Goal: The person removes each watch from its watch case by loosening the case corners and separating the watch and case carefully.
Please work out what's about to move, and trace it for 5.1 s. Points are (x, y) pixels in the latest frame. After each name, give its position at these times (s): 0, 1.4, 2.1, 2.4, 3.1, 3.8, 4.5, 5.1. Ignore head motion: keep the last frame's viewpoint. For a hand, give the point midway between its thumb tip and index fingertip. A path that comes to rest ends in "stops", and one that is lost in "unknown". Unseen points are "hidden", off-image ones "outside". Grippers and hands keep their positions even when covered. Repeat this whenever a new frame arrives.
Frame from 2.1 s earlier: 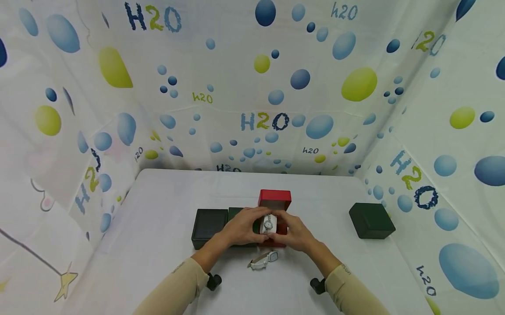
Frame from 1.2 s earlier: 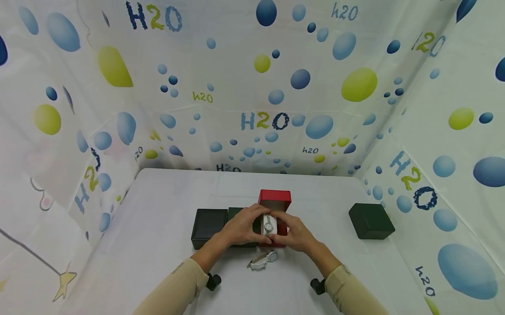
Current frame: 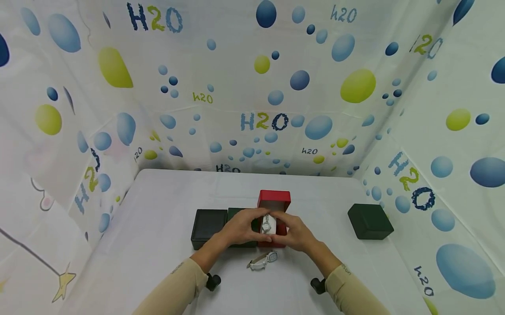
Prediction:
silver round-faced watch: (266, 225) (269, 214) (269, 214) (269, 213) (267, 213) (264, 212) (263, 218) (263, 220)

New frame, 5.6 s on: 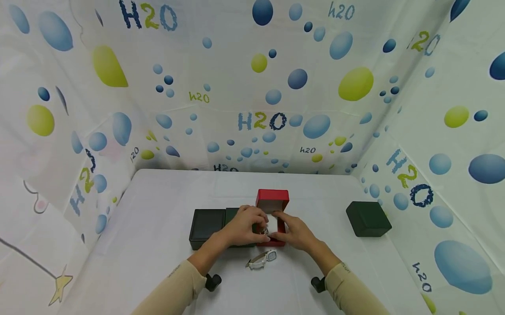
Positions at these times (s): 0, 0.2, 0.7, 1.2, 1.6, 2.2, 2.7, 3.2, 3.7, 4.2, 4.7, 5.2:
silver round-faced watch: (265, 229) (266, 234) (268, 239) (266, 248) (262, 252) stops
left hand: (260, 236) (260, 241) (261, 242) (262, 249) (256, 213) (253, 202) (252, 198) (253, 192) (255, 196) (256, 200) (257, 204) (257, 210)
right hand: (266, 224) (265, 224) (266, 223) (266, 224) (265, 224) (264, 224) (264, 227) (277, 205) (275, 195) (276, 198) (274, 203) (275, 209)

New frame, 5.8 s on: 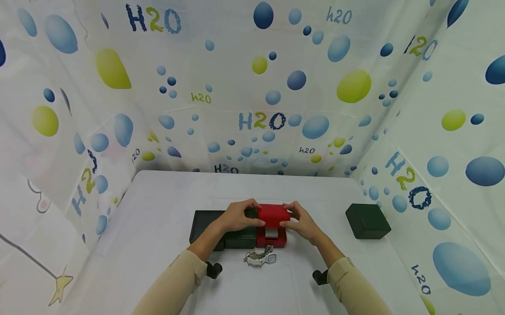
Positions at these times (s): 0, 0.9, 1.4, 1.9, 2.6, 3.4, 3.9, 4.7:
red watch box: (272, 226) (272, 226) (271, 225) (275, 222) (308, 214) (336, 216) stops
left hand: (257, 217) (256, 223) (252, 219) (239, 214) (238, 214) unknown
right hand: (276, 216) (267, 218) (250, 221) (255, 219) (290, 209) (317, 206) (281, 214) (239, 226)

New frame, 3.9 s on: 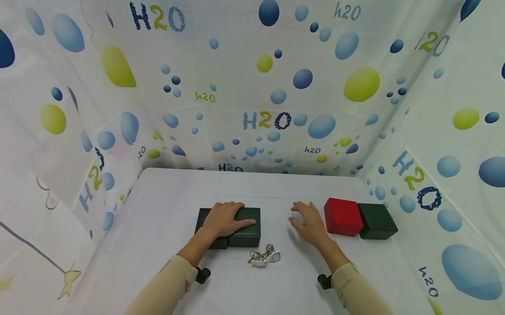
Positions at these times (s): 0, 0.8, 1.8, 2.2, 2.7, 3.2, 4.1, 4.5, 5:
dark green watch box: (245, 227) (244, 226) (257, 222) stops
left hand: (243, 213) (243, 213) (246, 226) (247, 229) (244, 230) (245, 229) (244, 226) (245, 225) (244, 220)
right hand: (285, 213) (244, 225) (255, 220) (255, 221) (257, 221) (259, 219) stops

